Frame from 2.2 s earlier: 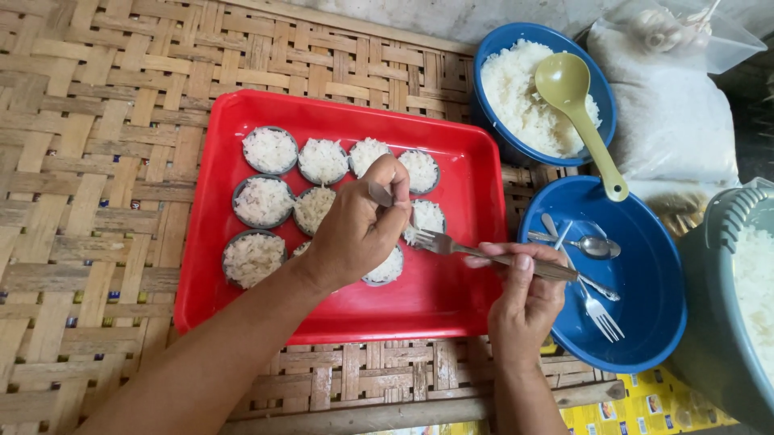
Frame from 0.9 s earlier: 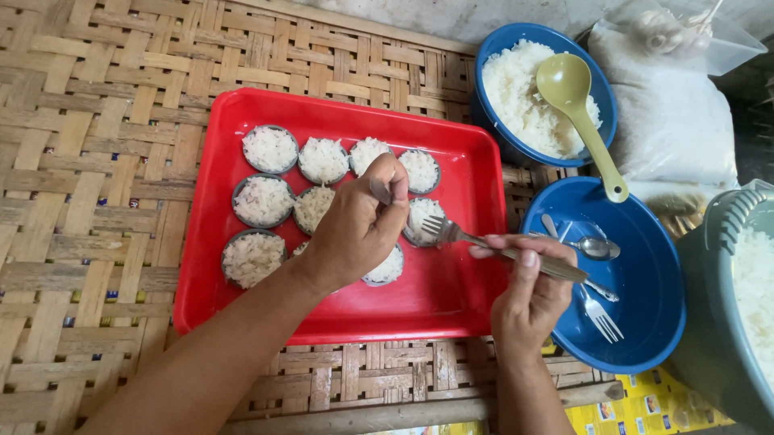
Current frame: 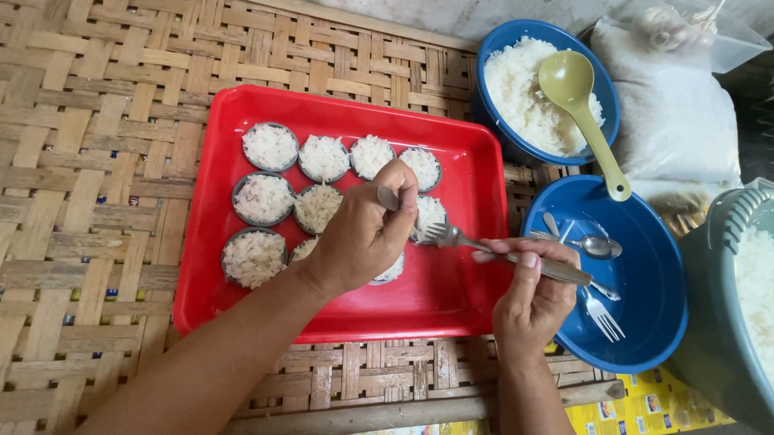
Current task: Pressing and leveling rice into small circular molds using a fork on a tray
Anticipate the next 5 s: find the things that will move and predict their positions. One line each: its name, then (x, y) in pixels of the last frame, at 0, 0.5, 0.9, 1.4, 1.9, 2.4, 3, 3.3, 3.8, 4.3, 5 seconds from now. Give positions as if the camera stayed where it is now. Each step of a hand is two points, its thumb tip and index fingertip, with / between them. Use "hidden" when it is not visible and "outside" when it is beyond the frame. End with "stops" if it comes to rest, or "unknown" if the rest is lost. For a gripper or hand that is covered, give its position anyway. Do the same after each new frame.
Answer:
silver metal fork: (392, 203) (391, 201) (391, 198) (393, 199) (394, 199) (389, 195) (358, 175) (376, 192) (375, 192) (381, 195) (352, 185)
flat-handled metal fork: (503, 254) (502, 250) (487, 229) (495, 235) (488, 230) (491, 234) (483, 237) (479, 236) (506, 268) (506, 263) (464, 227)
left hand: (407, 203)/(410, 215) (405, 201)/(407, 213) (407, 195)/(404, 210) (408, 197)/(410, 208) (410, 197)/(410, 209) (403, 197)/(406, 202) (378, 173)/(376, 178) (395, 192)/(395, 197) (398, 196)/(393, 201) (400, 200)/(396, 205) (366, 179)/(368, 194)
right hand: (535, 248)/(522, 246) (536, 246)/(522, 243) (498, 231)/(482, 237) (512, 239)/(491, 243) (503, 230)/(484, 235) (520, 236)/(498, 234) (512, 236)/(499, 230) (504, 234)/(491, 231) (525, 266)/(513, 264) (526, 263)/(521, 261) (487, 223)/(470, 224)

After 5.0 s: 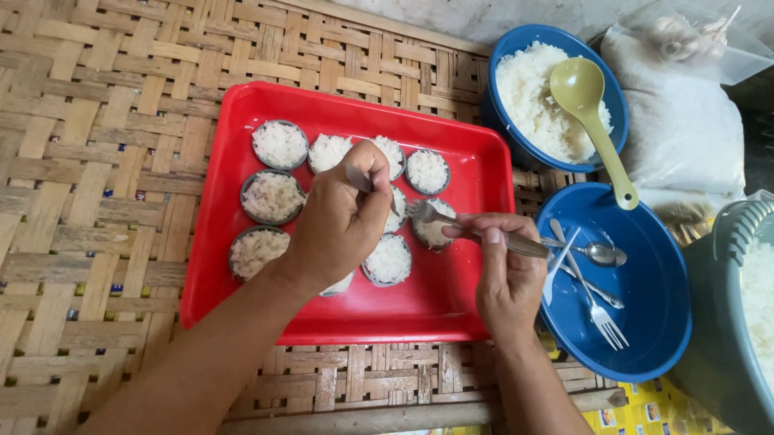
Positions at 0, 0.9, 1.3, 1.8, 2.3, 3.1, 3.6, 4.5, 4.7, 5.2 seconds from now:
silver metal fork: (366, 185) (352, 177) (352, 174) (369, 188) (351, 193) (369, 203) (373, 201) (338, 194) stops
flat-handled metal fork: (475, 230) (474, 228) (470, 230) (488, 231) (463, 228) (487, 226) (463, 232) (465, 226) (476, 229) (457, 227)
left hand: (381, 179)/(382, 194) (370, 176)/(368, 189) (369, 175)/(368, 187) (385, 188)/(385, 203) (371, 190)/(373, 206) (387, 200)/(386, 217) (386, 203)/(390, 214) (359, 192)/(360, 204) stops
right hand: (499, 226)/(481, 227) (501, 222)/(482, 226) (500, 222)/(484, 224) (515, 223)/(495, 224) (493, 218)/(473, 223) (518, 219)/(496, 219) (478, 224)/(463, 227) (490, 216)/(471, 219) (511, 222)/(491, 222) (480, 217)/(462, 220)

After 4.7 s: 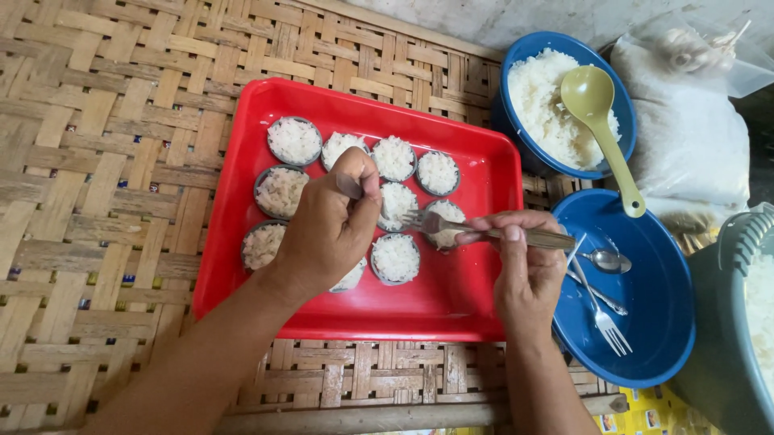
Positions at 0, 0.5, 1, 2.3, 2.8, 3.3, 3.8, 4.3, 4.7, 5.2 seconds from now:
silver metal fork: (353, 190) (353, 189) (347, 195) (333, 187) (342, 193) (343, 190) (339, 189) (360, 114) (362, 118) (381, 131)
flat-handled metal fork: (486, 231) (467, 228) (468, 224) (450, 204) (452, 204) (465, 208) (454, 208) (469, 160) (482, 159) (493, 162)
left hand: (374, 191)/(375, 202) (374, 191)/(375, 200) (365, 189)/(367, 201) (352, 180)/(355, 194) (359, 186)/(362, 198) (360, 185)/(363, 197) (357, 184)/(363, 194) (379, 120)/(374, 123) (377, 121)/(376, 129) (397, 129)/(395, 139)
right hand: (522, 225)/(502, 224) (491, 219)/(472, 222) (495, 218)/(475, 219) (472, 198)/(457, 201) (473, 197)/(458, 200) (493, 201)/(477, 202) (477, 202)/(463, 205) (488, 153)/(479, 152) (508, 153)/(498, 149) (524, 155)/(514, 152)

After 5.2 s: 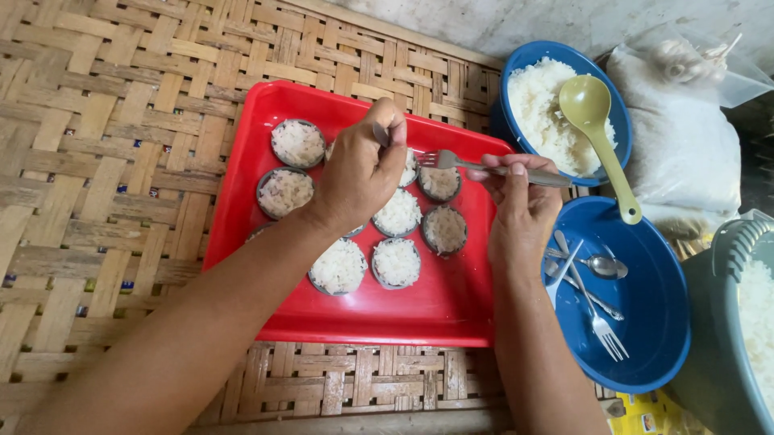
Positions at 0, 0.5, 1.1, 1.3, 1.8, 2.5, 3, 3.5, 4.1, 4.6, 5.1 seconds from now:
silver metal fork: (383, 138) (387, 144) (376, 133) (367, 129) (362, 128) (356, 120) (338, 109) (342, 115) (342, 117) (332, 111) (347, 121)
flat-handled metal fork: (491, 169) (487, 169) (482, 164) (468, 168) (460, 167) (453, 161) (449, 158) (449, 159) (457, 164) (457, 174) (458, 173)
left hand: (399, 136)/(397, 146) (403, 148)/(401, 153) (394, 125)/(397, 138) (381, 122)/(380, 132) (378, 121)/(378, 132) (374, 118)/(374, 119) (357, 106)/(358, 107) (356, 117)/(358, 117) (358, 113)/(359, 115) (347, 111)/(348, 113) (362, 121)/(362, 128)
right hand: (521, 163)/(512, 159) (516, 164)/(505, 161) (507, 160)/(495, 163) (488, 160)/(472, 170) (467, 161)/(454, 169) (458, 164)/(454, 166) (468, 160)/(457, 155) (473, 162)/(467, 157) (484, 165)/(477, 159) (481, 171)/(474, 163) (485, 165)/(474, 163)

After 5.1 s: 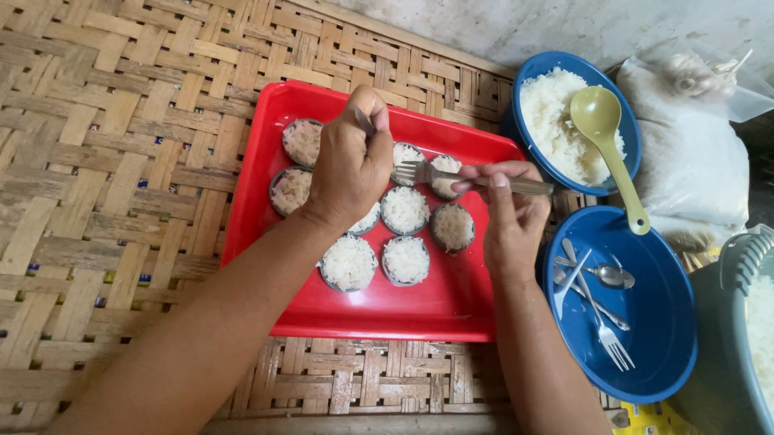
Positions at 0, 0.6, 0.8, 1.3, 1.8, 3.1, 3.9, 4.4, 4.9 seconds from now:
silver metal fork: (366, 126) (329, 102) (316, 104) (322, 110) (327, 114) (328, 116) (297, 111) (295, 113) (289, 109)
flat-handled metal fork: (472, 180) (462, 155) (443, 144) (446, 134) (428, 148) (445, 142) (400, 147) (413, 151) (412, 146)
left hand: (381, 126)/(381, 133) (338, 107)/(342, 114) (328, 103)/(334, 112) (334, 115)/(335, 113) (340, 119)/(340, 116) (345, 118)/(343, 127) (313, 109)/(314, 116) (309, 111)/(309, 118) (305, 108)/(303, 112)
right hand: (499, 173)/(488, 170) (482, 157)/(474, 149) (467, 143)/(457, 134) (469, 132)/(462, 125) (445, 139)/(438, 139) (465, 131)/(453, 137) (405, 142)/(398, 149) (427, 142)/(416, 152) (442, 132)/(433, 129)

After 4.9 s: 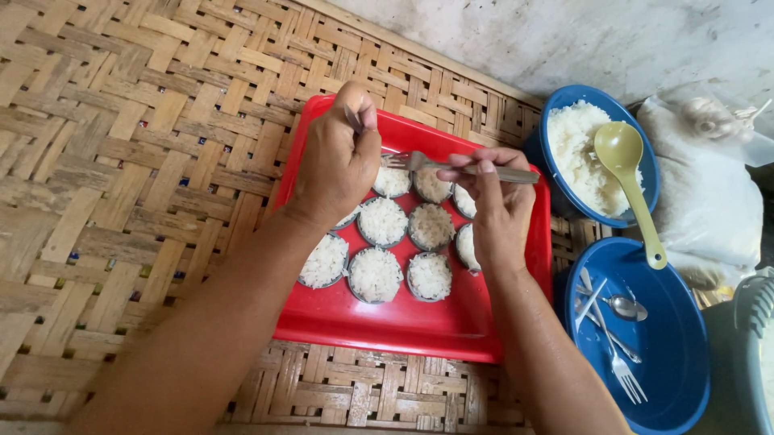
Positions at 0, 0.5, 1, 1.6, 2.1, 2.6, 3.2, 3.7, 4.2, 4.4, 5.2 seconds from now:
silver metal fork: (357, 126) (336, 113) (355, 126) (354, 124) (363, 136) (362, 133) (332, 103) (304, 99) (293, 97) (292, 99) (271, 84)
flat-handled metal fork: (460, 168) (451, 171) (449, 167) (470, 178) (475, 175) (466, 178) (475, 156) (428, 132) (421, 134) (412, 136) (410, 140)
left hand: (370, 126)/(370, 129) (350, 104)/(354, 114) (368, 124)/(369, 137) (366, 123)/(367, 135) (374, 137)/(374, 147) (375, 131)/(374, 143) (354, 99)/(354, 114) (316, 97)/(321, 103) (307, 96)/(311, 99) (306, 93)/(305, 109) (293, 73)/(290, 92)
right hand: (490, 158)/(481, 154) (480, 163)/(476, 161) (478, 158)/(474, 156) (498, 163)/(495, 158) (507, 163)/(501, 158) (496, 163)/(491, 159) (506, 152)/(503, 142) (450, 128)/(445, 122) (443, 130)/(437, 124) (438, 127)/(430, 125) (424, 135)/(420, 141)

